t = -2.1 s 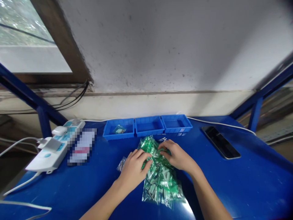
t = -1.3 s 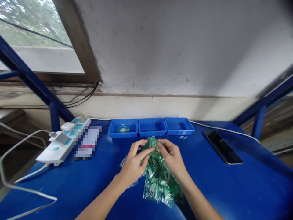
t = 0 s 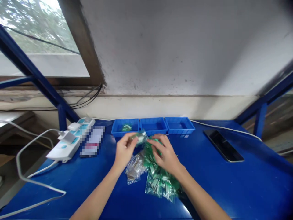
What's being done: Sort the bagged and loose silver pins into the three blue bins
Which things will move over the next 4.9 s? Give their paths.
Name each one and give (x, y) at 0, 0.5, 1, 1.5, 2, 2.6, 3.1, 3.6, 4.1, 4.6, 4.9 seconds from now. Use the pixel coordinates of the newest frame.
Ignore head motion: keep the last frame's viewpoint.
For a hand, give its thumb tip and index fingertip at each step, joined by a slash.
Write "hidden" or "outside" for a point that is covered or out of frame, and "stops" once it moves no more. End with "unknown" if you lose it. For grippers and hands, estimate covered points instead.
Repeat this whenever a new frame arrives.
green bag of silver pins: (141, 137) (130, 127) (130, 127) (130, 127) (130, 127) (130, 127) (130, 127) (130, 127) (130, 127) hidden hidden
green bag of silver pins: hidden hidden hidden hidden (163, 161) (159, 155) (151, 149) (152, 146) (150, 145) (130, 129) (122, 124)
left hand: (136, 136)/(136, 133) (151, 149)/(154, 149) (151, 151)/(155, 151) (151, 152)/(155, 152) (153, 155)/(156, 155) (154, 152)/(158, 149) (154, 154)/(147, 152) (146, 144)/(149, 144) (143, 144)/(142, 139) (127, 130)/(128, 128) (147, 156)/(145, 142)
right hand: (156, 147)/(148, 141) (164, 152)/(161, 141) (165, 166)/(163, 165) (167, 166)/(164, 165) (168, 165)/(166, 164) (162, 155)/(161, 154) (156, 153)/(155, 156) (161, 154)/(155, 148) (163, 146)/(161, 149) (168, 145)/(168, 149) (173, 142)/(172, 148)

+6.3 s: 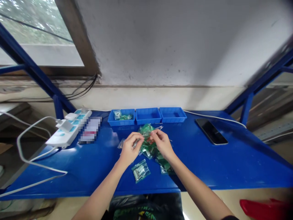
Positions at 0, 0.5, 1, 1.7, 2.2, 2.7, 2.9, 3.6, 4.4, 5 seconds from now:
green bag of silver pins: (146, 137) (142, 133) (143, 131) (125, 117) (125, 117) (125, 117) (125, 117) hidden hidden hidden
green bag of silver pins: (141, 170) (141, 170) (141, 170) (138, 170) (144, 132) (145, 130) (143, 133) (123, 118) hidden hidden
green bag of silver pins: hidden hidden hidden hidden (164, 168) (164, 168) (164, 168) (165, 166) (136, 129) (137, 132)
left hand: (143, 139)/(144, 139) (140, 137)/(141, 136) (138, 140)/(141, 137) (127, 123)/(127, 117) (140, 132)/(143, 134) (140, 137)/(142, 127) (139, 130)/(142, 130) (139, 134)/(136, 123) (134, 129)/(138, 126) (134, 129)/(139, 134)
right hand: (150, 132)/(150, 135) (151, 139)/(145, 138) (148, 137)/(143, 134) (142, 173)/(133, 162) (148, 134)/(145, 136) (149, 131)/(147, 131) (149, 136)/(142, 134) (171, 169)/(170, 159) (143, 132)/(141, 130) (144, 136)/(139, 134)

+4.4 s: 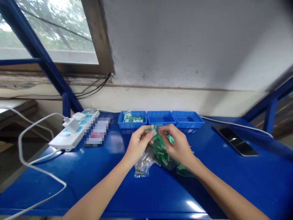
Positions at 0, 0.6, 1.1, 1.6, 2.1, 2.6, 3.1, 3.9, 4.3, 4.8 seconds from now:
green bag of silver pins: (155, 131) (155, 135) (139, 119) (139, 119) (139, 119) hidden hidden hidden hidden hidden
green bag of silver pins: hidden hidden (175, 161) (162, 153) (160, 140) (138, 119) stops
clear bag of pins: hidden hidden hidden hidden hidden hidden hidden (145, 132) (159, 141) (159, 144)
left hand: (153, 131)/(156, 129) (152, 131)/(156, 139) (144, 126)/(139, 117) (155, 137)/(157, 136) (155, 133)/(159, 142) (142, 123)/(144, 119) (165, 169)/(166, 157) (146, 136)/(146, 132) (158, 147)/(165, 143) (157, 138)/(157, 138)
right hand: (164, 136)/(161, 134) (164, 141)/(158, 138) (175, 165)/(173, 158) (167, 156)/(168, 161) (171, 143)/(170, 144) (170, 139)/(171, 142) (176, 138)/(178, 141) (165, 142)/(163, 148) (164, 142)/(164, 146) (168, 147)/(163, 144)

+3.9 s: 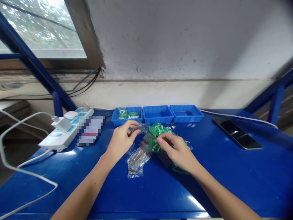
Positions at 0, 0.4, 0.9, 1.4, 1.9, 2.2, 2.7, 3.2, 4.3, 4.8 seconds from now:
clear bag of pins: (139, 129) (153, 137) (153, 141) (202, 89) (151, 115) stops
clear bag of pins: hidden hidden hidden hidden (140, 133) (148, 137) (158, 121) hidden hidden hidden
clear bag of pins: hidden hidden hidden hidden hidden hidden hidden hidden (171, 129) (157, 135)
left hand: (140, 133)/(140, 128) (152, 144)/(159, 139) (151, 135)/(151, 135) (148, 137)/(145, 135) (136, 131)/(139, 129) (142, 133)/(147, 130) (151, 140)/(153, 136) (151, 145)/(149, 138) (153, 136)/(156, 140) (149, 141)/(158, 140)
right hand: (159, 139)/(158, 144) (158, 138)/(158, 142) (162, 143)/(156, 140) (196, 101)/(195, 97) (158, 130)/(155, 131) (151, 131)/(149, 142) (166, 123)/(165, 124) (171, 117)/(169, 110) (175, 133)/(172, 130) (164, 132)/(158, 137)

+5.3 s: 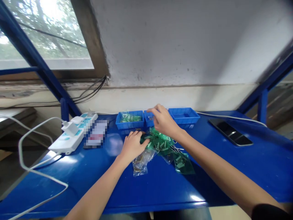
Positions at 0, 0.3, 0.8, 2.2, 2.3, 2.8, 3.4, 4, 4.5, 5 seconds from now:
green bag of silver pins: hidden hidden (149, 135) (132, 107) (137, 118) (136, 117) (136, 117) hidden hidden hidden
green bag of silver pins: hidden hidden hidden hidden hidden (155, 130) (154, 128) (135, 117) stops
clear bag of pins: (139, 130) (139, 130) (139, 130) (139, 130) (139, 130) (139, 130) (139, 130) (139, 130) (144, 129) (160, 126)
left hand: (148, 139)/(146, 135) (148, 133)/(145, 132) (145, 132)/(144, 132) (132, 113)/(133, 109) (138, 120)/(139, 117) (155, 129)/(153, 127) (153, 122)/(157, 129) (134, 129)/(135, 127) (141, 130)/(143, 130) (149, 139)/(153, 133)
right hand: (156, 117)/(148, 111) (167, 132)/(157, 130) (157, 138)/(155, 142) (166, 127)/(162, 126) (164, 131)/(160, 130) (160, 142)/(157, 143) (165, 129)/(159, 127) (175, 129)/(173, 129) (160, 130)/(159, 137) (168, 120)/(166, 122)

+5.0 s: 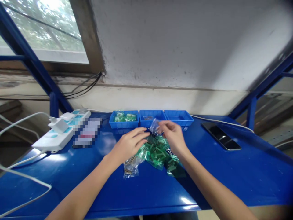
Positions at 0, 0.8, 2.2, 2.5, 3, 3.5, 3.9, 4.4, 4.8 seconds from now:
clear bag of pins: (155, 127) (148, 118) (148, 118) hidden hidden hidden hidden hidden hidden
clear bag of pins: hidden (139, 136) (169, 107) (151, 117) stops
green bag of silver pins: hidden hidden (142, 150) (141, 149) (142, 138) (124, 117) stops
clear bag of pins: hidden hidden hidden hidden hidden (137, 147) (137, 133) (139, 132) (222, 89)
left hand: (143, 139)/(148, 134) (133, 138)/(137, 141) (142, 147)/(138, 145) (139, 146)/(136, 148) (136, 135)/(137, 135) (135, 143)/(136, 141) (133, 134)/(136, 133) (136, 141)/(142, 144) (140, 147)/(136, 141)
right hand: (163, 121)/(162, 124) (141, 134)/(141, 144) (170, 111)/(170, 109) (147, 139)/(146, 134) (146, 134)/(145, 137) (140, 127)/(139, 119) (141, 130)/(140, 127) (139, 131)/(139, 135) (209, 104)/(209, 94)

